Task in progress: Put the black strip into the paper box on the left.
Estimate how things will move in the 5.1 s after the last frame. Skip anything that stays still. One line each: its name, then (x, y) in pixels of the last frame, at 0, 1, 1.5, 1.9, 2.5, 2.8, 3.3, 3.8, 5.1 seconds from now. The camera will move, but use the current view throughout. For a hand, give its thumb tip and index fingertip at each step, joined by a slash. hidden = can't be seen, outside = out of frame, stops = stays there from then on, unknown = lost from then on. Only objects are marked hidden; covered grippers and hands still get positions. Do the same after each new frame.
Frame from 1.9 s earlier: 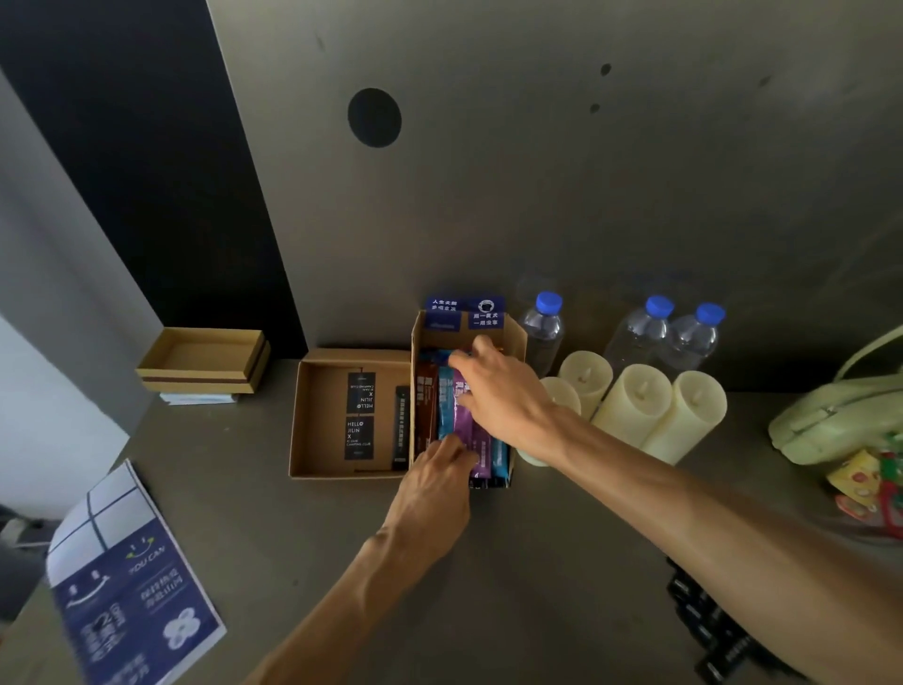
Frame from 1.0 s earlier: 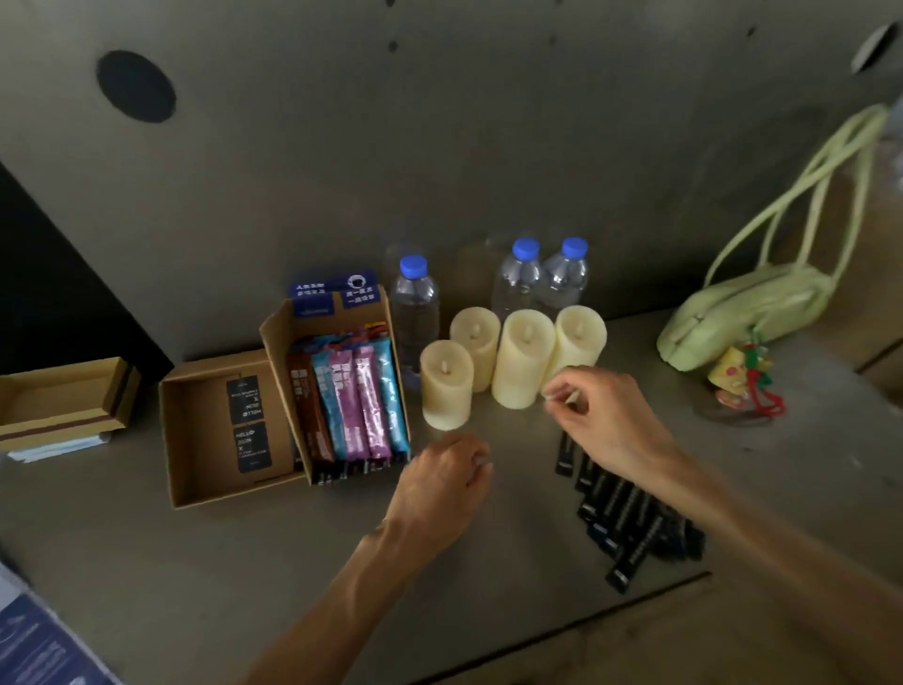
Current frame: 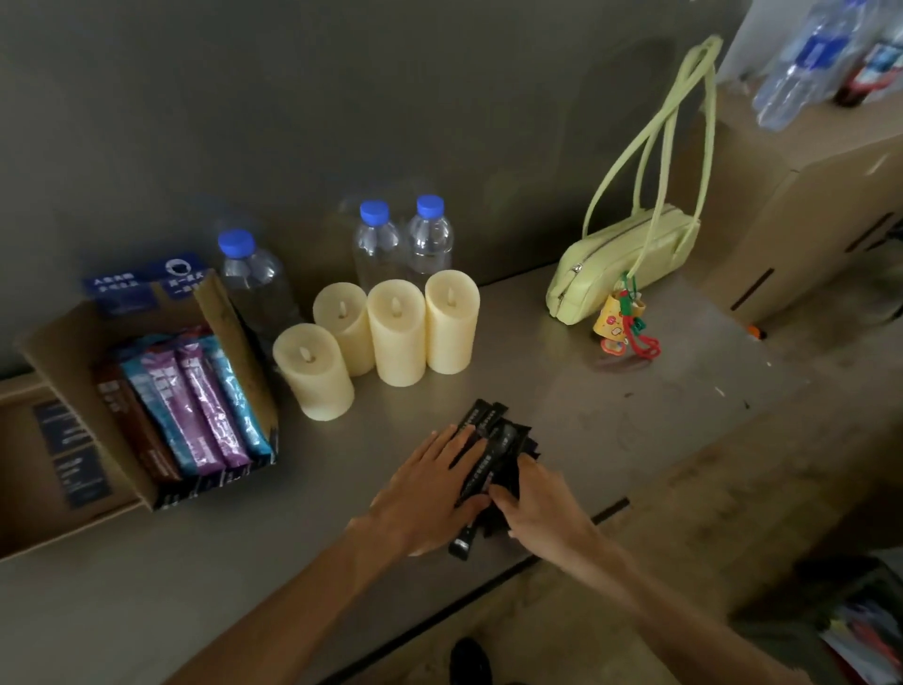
pile of black stick packets: (491, 466) (155, 596) (108, 604) (134, 598) stops
black stick packet with red logo: hidden hidden hidden hidden (25, 606) outside outside outside outside
left hand: (488, 491)/(484, 432) (87, 658)/(123, 584) outside/(145, 623) (160, 666)/(147, 660) (2, 617)/(29, 601) outside outside outside outside
right hand: (488, 482)/(496, 472) (134, 649)/(157, 601) (191, 618)/(182, 629) (205, 624)/(214, 602) (1, 584)/(34, 586) outside outside outside outside

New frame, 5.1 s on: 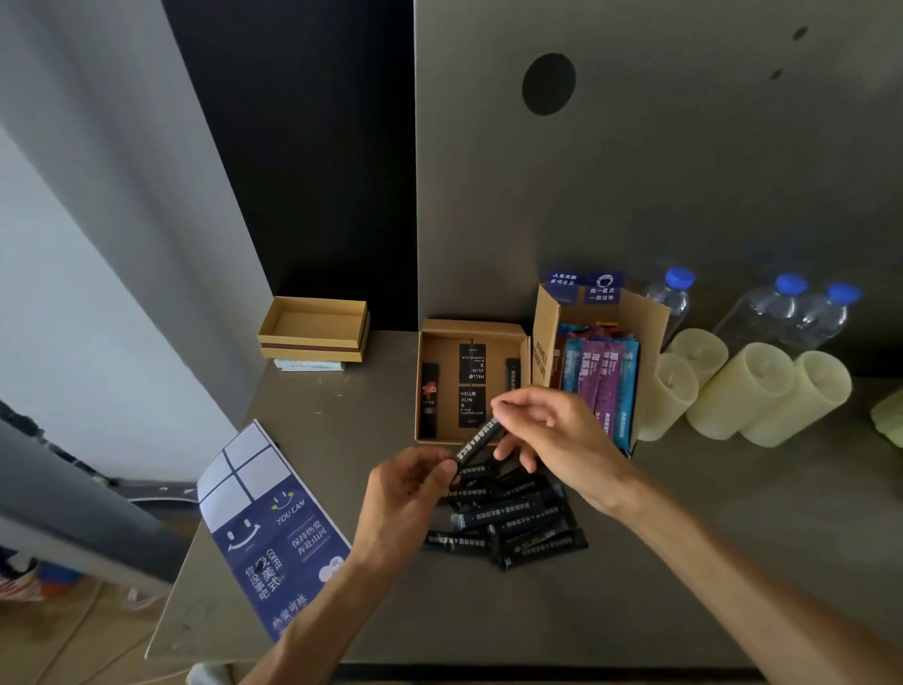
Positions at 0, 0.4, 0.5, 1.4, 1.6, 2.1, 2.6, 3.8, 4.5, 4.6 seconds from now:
black stick packet: (477, 442) (478, 432) (475, 434) (504, 385) (501, 386) (508, 391) stops
black stick packet: hidden hidden hidden hidden hidden (508, 502) (486, 424) (495, 391) stops
black stick packet: hidden hidden hidden hidden hidden hidden hidden (529, 496) (554, 441) (557, 424)
left hand: (450, 466)/(458, 462) (432, 482)/(452, 460) (438, 458)/(453, 446) (493, 398)/(496, 403) (498, 398)/(496, 402) (472, 513)/(477, 504) (469, 444)/(475, 445) (506, 499)/(515, 493) (520, 463)/(528, 468) (525, 452)/(537, 455)
right hand: (500, 411)/(492, 415) (494, 399)/(488, 404) (487, 402)/(483, 406) (539, 498)/(534, 509) (538, 501)/(533, 501) (539, 503)/(538, 502) (544, 447)/(538, 435) (553, 502)/(542, 480) (568, 424)/(571, 433) (574, 399)/(572, 409)

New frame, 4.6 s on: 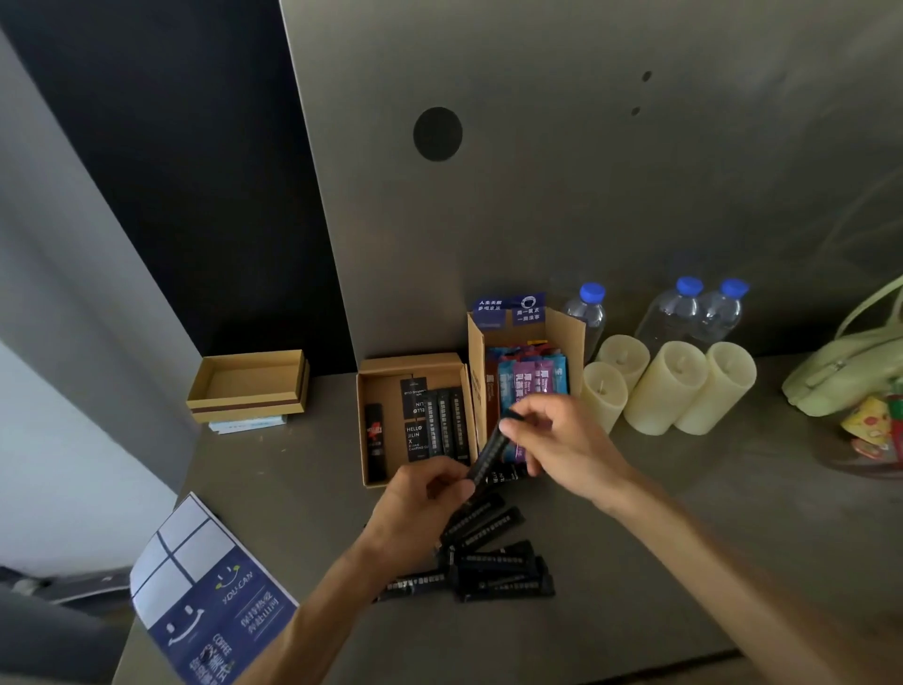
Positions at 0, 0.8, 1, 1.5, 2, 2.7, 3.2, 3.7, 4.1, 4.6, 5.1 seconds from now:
black stick packet: (491, 452) (453, 418) (414, 425) stops
black stick packet: hidden hidden (408, 506) (408, 506) (413, 504) (435, 455) (404, 426) stops
black stick packet: hidden hidden hidden hidden hidden (429, 511) (429, 511) (429, 511) (429, 511) (434, 518) (435, 488)
left hand: (467, 484)/(478, 485) (441, 454)/(445, 451) (412, 446)/(415, 447) (408, 454)/(411, 454) (394, 531)/(394, 521) (346, 463)/(383, 480) (400, 440)/(403, 441) (398, 447)/(400, 447) (399, 473)/(406, 479) (403, 536)/(404, 539) (397, 512)/(410, 515)
right hand: (505, 424)/(504, 434) (482, 388)/(473, 390) (493, 440)/(483, 442) (504, 490)/(497, 493) (478, 510)/(470, 521) (443, 428)/(445, 438) (451, 450)/(446, 447) (464, 503)/(463, 506) (465, 508)/(458, 512) (471, 517)/(464, 522) (444, 461)/(447, 478)

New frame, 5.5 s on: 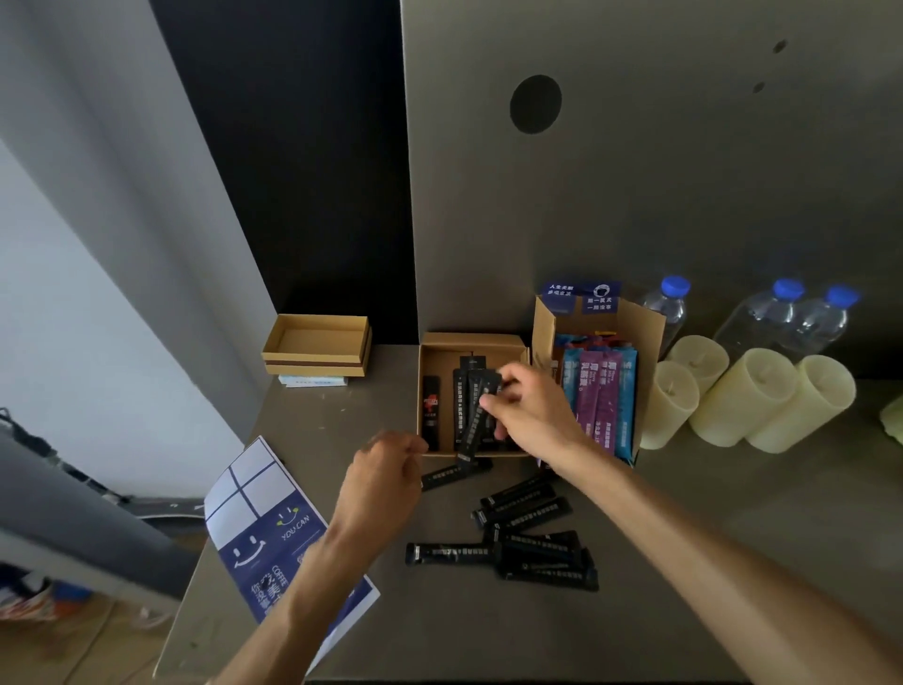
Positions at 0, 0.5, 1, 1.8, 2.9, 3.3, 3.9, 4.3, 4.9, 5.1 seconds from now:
black stick packet: (477, 417) (444, 405) (442, 406) (452, 401) stops
black stick packet: (456, 473) (456, 473) (456, 473) (466, 489) (476, 389) (496, 393) (501, 402) stops
left hand: (407, 454)/(429, 444) (411, 464)/(432, 433) (425, 466)/(432, 475) (432, 509)/(432, 514) (491, 408)/(493, 406) (511, 408)/(513, 406) (516, 429)/(519, 380) (519, 443)/(514, 437) (504, 515)/(509, 498) (507, 516)/(515, 505)
right hand: (484, 396)/(489, 390) (449, 380)/(444, 375) (453, 386)/(452, 360) (505, 471)/(509, 478) (536, 496)/(525, 503) (531, 519)/(529, 517) (536, 512)/(533, 509) (554, 492)/(565, 494) (544, 506)/(564, 499) (543, 504)/(561, 490)

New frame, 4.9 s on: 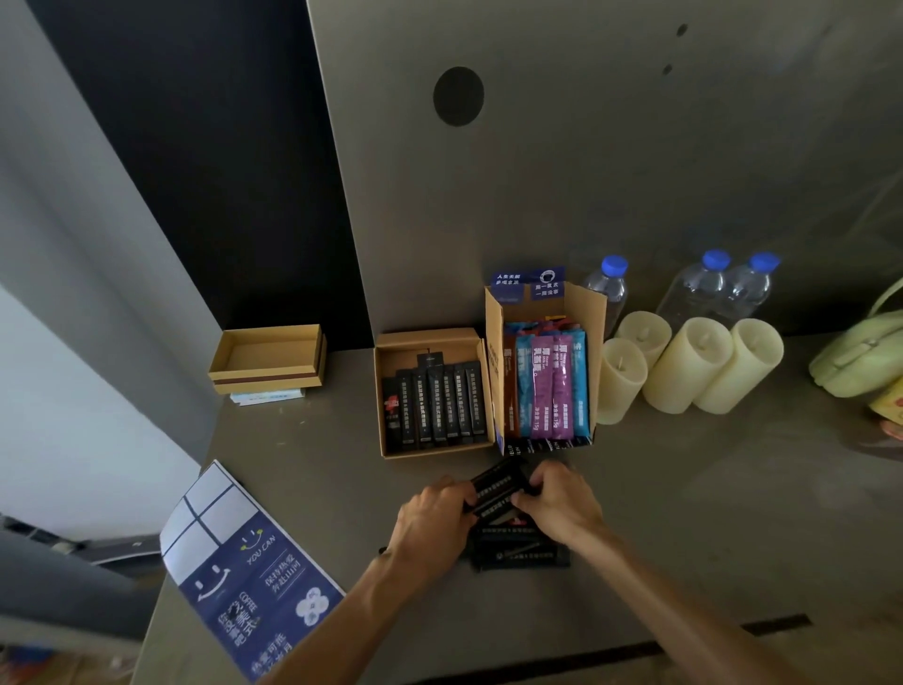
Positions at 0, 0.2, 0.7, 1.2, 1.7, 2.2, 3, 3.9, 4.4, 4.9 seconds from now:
black stick packet: (497, 499) (497, 499) (503, 494) (487, 438) (471, 434) (435, 390) (446, 395) (447, 402) (447, 402) hidden
black stick packet: hidden hidden hidden (497, 524) (497, 524) (497, 524) (497, 524) (501, 505) (470, 465) (430, 409)
left hand: (472, 507)/(476, 489) (475, 507)/(482, 495) (484, 499)/(483, 495) (470, 477)/(475, 476) (448, 432)/(454, 435) (448, 406)/(449, 404) (462, 412)/(461, 378) (478, 514)/(482, 502) (466, 508)/(460, 528) (430, 418)/(428, 412)
right hand: (511, 492)/(530, 483) (510, 490)/(527, 475) (516, 485)/(536, 479) (495, 415)/(494, 414) (478, 391)/(475, 379) (511, 435)/(505, 434) (520, 491)/(516, 487) (520, 494)/(519, 490) (476, 445)/(480, 450) (480, 453)/(475, 454)

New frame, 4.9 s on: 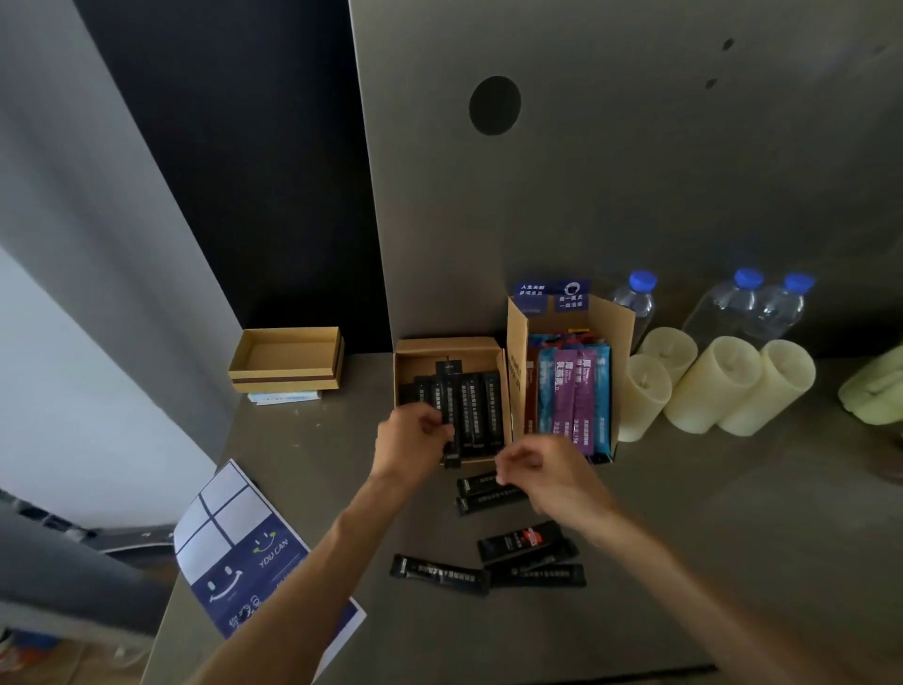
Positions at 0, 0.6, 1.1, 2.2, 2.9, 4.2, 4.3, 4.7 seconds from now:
black stick packet: (540, 576) (540, 576) (540, 576) (541, 577) (535, 475) (423, 406) stops
left hand: (448, 428)/(446, 422) (464, 421)/(459, 420) (467, 426)/(460, 388) (524, 567)/(525, 550) (509, 513)/(517, 502) (431, 423)/(431, 417) (430, 424)/(430, 418) (424, 443)/(424, 444)
right hand: (499, 468)/(493, 468) (523, 497)/(515, 499) (536, 510)/(533, 517) (563, 575)/(562, 557) (561, 445)/(553, 438) (505, 486)/(497, 479) (507, 490)/(499, 483) (476, 541)/(478, 552)

